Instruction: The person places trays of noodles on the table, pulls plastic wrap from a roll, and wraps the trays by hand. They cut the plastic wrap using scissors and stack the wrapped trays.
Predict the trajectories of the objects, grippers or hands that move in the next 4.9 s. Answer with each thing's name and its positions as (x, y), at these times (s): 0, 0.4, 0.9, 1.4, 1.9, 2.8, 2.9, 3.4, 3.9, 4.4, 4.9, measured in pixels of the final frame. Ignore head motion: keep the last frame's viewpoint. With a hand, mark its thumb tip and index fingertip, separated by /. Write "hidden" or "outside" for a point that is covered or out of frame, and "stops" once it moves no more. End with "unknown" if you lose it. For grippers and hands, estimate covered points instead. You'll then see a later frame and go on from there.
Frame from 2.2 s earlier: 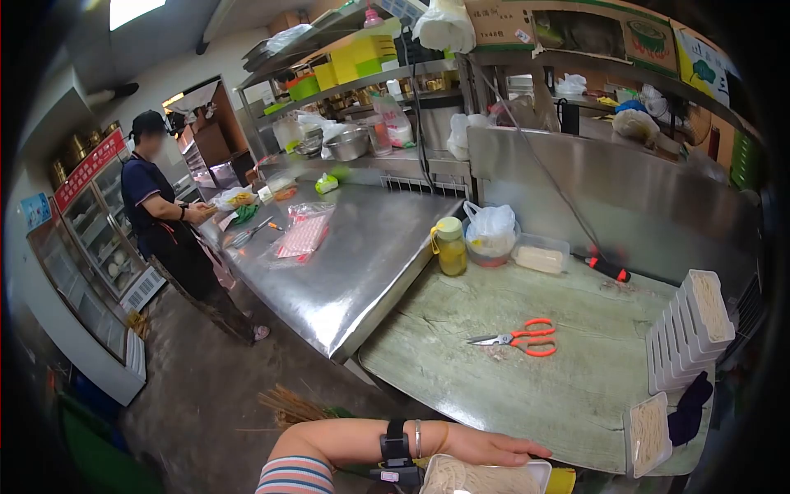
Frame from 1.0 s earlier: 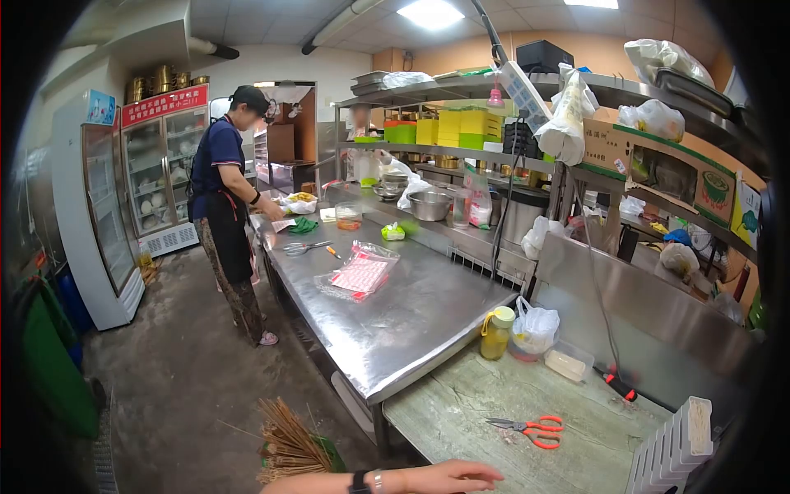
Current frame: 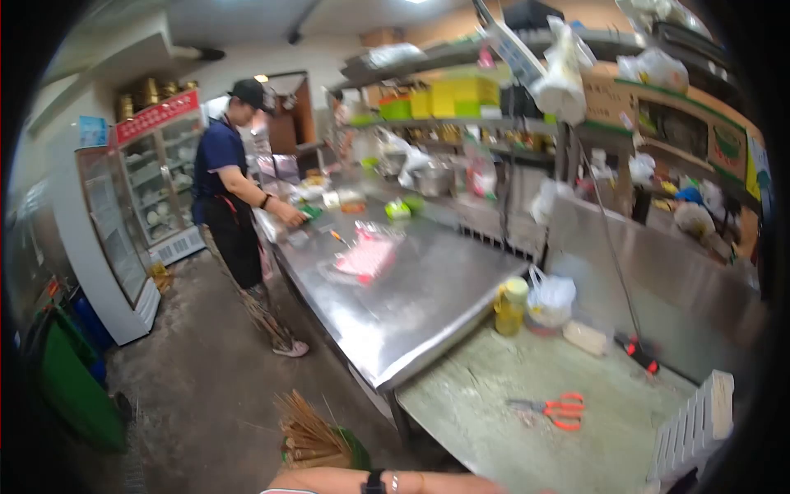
white tray of noodles: hidden outside outside outside (498, 493) (517, 492) (518, 492) (517, 493) outside outside outside

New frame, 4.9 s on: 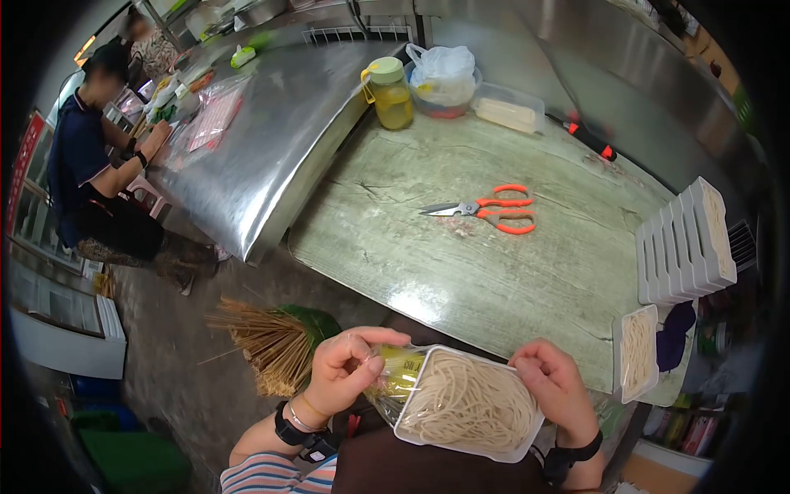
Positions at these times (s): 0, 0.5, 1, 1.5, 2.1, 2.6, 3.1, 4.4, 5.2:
white tray of noodles: (470, 404) (462, 398) (437, 380) (448, 374) (451, 376) (446, 399) (435, 388) (524, 310) (522, 260)
orange-handled scissors: (476, 209) (476, 209) (476, 209) (476, 209) (476, 209) (476, 209) (487, 216) (539, 398) (405, 348)
left hand: (381, 360)/(370, 369) (410, 320)/(413, 332) (457, 351)/(458, 360) (387, 331)/(392, 308) (423, 356)/(429, 323) (397, 364)/(414, 358) (385, 353)/(402, 350) (452, 233)/(485, 247) (418, 179)/(472, 191)
right hand: (520, 364)/(516, 364) (522, 366)/(518, 363) (493, 368)/(493, 368) (503, 362)/(502, 362) (500, 358)/(500, 360) (486, 363)/(489, 351) (516, 235)/(513, 215) (544, 432)/(561, 393) (406, 381)/(421, 339)

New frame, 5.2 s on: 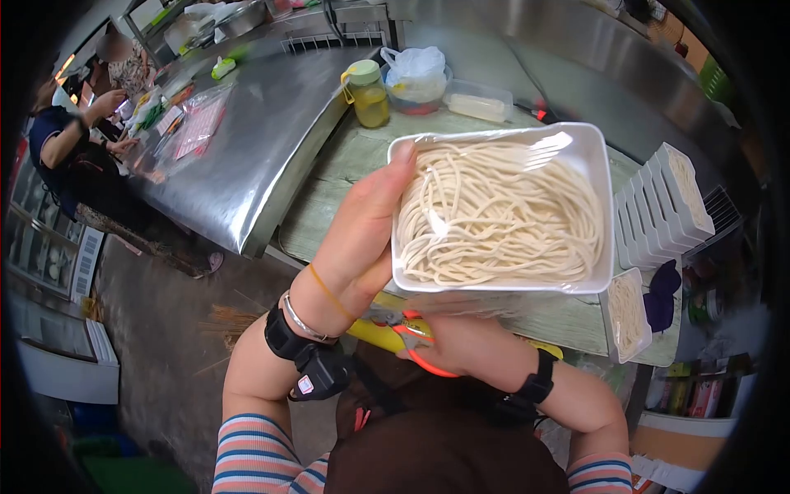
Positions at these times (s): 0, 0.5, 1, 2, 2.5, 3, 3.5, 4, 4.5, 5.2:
white tray of noodles: (500, 210) (495, 176) (403, 203) (420, 384) (411, 358) (407, 313) (438, 346) (430, 361) (483, 308) (520, 318)
orange-handled scissors: (401, 324) (383, 313) (482, 226) stops
left hand: (404, 147)/(450, 158) (388, 124)/(436, 131) (331, 174)/(372, 173) (385, 337)/(394, 324) (396, 324)/(412, 313) (357, 287)/(369, 273) (401, 313)/(412, 293) (416, 343)/(432, 325) (408, 349)/(421, 288) (414, 307)/(414, 305)
right hand: (406, 352)/(416, 311) (394, 327)/(406, 295) (498, 297)/(492, 270) (496, 359)/(499, 354) (461, 336)/(460, 334) (507, 280)/(489, 268) (503, 289)/(495, 291) (483, 347)/(491, 355) (535, 268)/(526, 291) (562, 277)/(544, 289)

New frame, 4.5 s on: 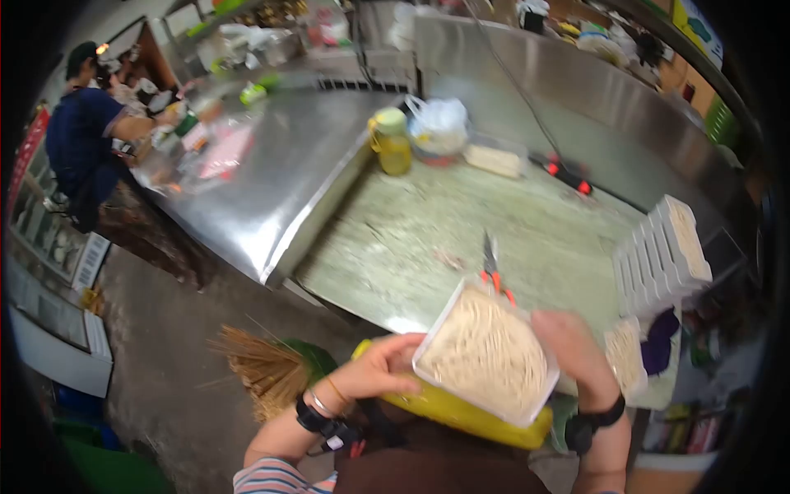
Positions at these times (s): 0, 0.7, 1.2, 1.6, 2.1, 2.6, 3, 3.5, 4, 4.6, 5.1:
white tray of noodles: (486, 353) (523, 363) (497, 438) (487, 453) (624, 365) (630, 357) stops
white tray of noodles: (686, 238) (686, 238) (686, 238) (686, 238) (686, 238) (686, 238) (686, 238) (681, 226) (660, 217) (547, 267) (466, 306)
left hand: (416, 385)/(432, 332) (423, 349)/(424, 347) (469, 377)/(475, 377) (523, 392)/(529, 389) (435, 332)/(435, 334) (433, 336)/(436, 338) (433, 338)/(433, 338) (436, 341)/(436, 340) (459, 336)/(471, 300) (530, 325)/(539, 304) (352, 348)/(351, 334)
right hand: (536, 319)/(527, 339) (560, 327)/(543, 338) (522, 390)/(506, 392) (510, 399)/(503, 397) (650, 360)/(637, 364) (656, 356)/(643, 362) (658, 354)/(659, 360) (673, 252)/(706, 224) (656, 263)/(688, 194) (551, 321)/(583, 239) (477, 342)/(491, 286)

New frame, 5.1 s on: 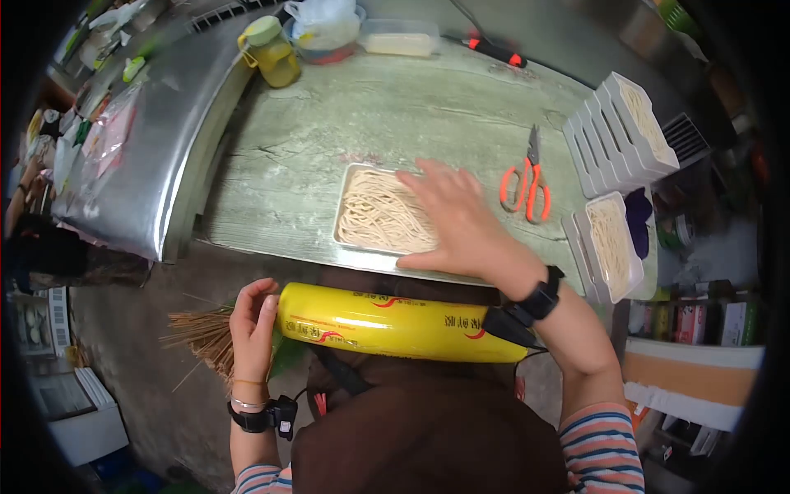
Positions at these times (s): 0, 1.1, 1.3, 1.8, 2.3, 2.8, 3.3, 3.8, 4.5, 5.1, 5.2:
white tray of noodles: (393, 211) (398, 213) (398, 213) (419, 226) stops
yellow roll of plastic wrap: (401, 326) (413, 325) (409, 328) (418, 326) (411, 323) (427, 333) (411, 339) (409, 331) (416, 341) (433, 343) (432, 327)
left hand: (272, 299)/(268, 282) (287, 297)/(290, 302) (289, 278)/(276, 254) (364, 211)/(361, 185) (446, 355)/(452, 345) (411, 340)/(408, 330) (370, 352)/(356, 337) (353, 344)/(343, 333) (319, 383)/(323, 369) (280, 334)/(287, 331) (268, 258)/(284, 270)
right hand: (413, 255)/(412, 179) (504, 354)/(509, 342) (498, 365)/(501, 356) (500, 364)/(503, 357) (506, 368)/(508, 361) (528, 352)/(534, 350) (534, 334)/(538, 330) (529, 325)/(530, 321) (551, 368)/(552, 361) (610, 304)/(604, 304) (619, 251)/(610, 251)

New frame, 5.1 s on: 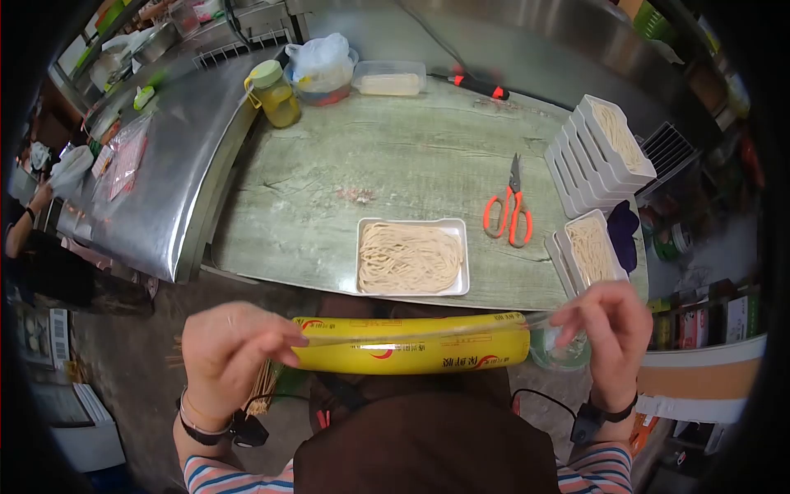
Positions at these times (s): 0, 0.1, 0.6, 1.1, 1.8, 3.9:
white tray of noodles: (412, 257) (412, 257) (412, 257) (418, 276) (417, 295) hidden
yellow roll of plastic wrap: (411, 345) (409, 330) (418, 308) stops
left hand: (285, 333)/(290, 333) (276, 274)/(289, 284) (354, 199)/(339, 196) (363, 210)/(358, 223) (363, 238)/(359, 230) unknown
right hand: (573, 307)/(568, 307) (576, 259)/(569, 260) (470, 190)/(480, 185) (466, 205)/(471, 212) (465, 245)/(468, 231) unknown

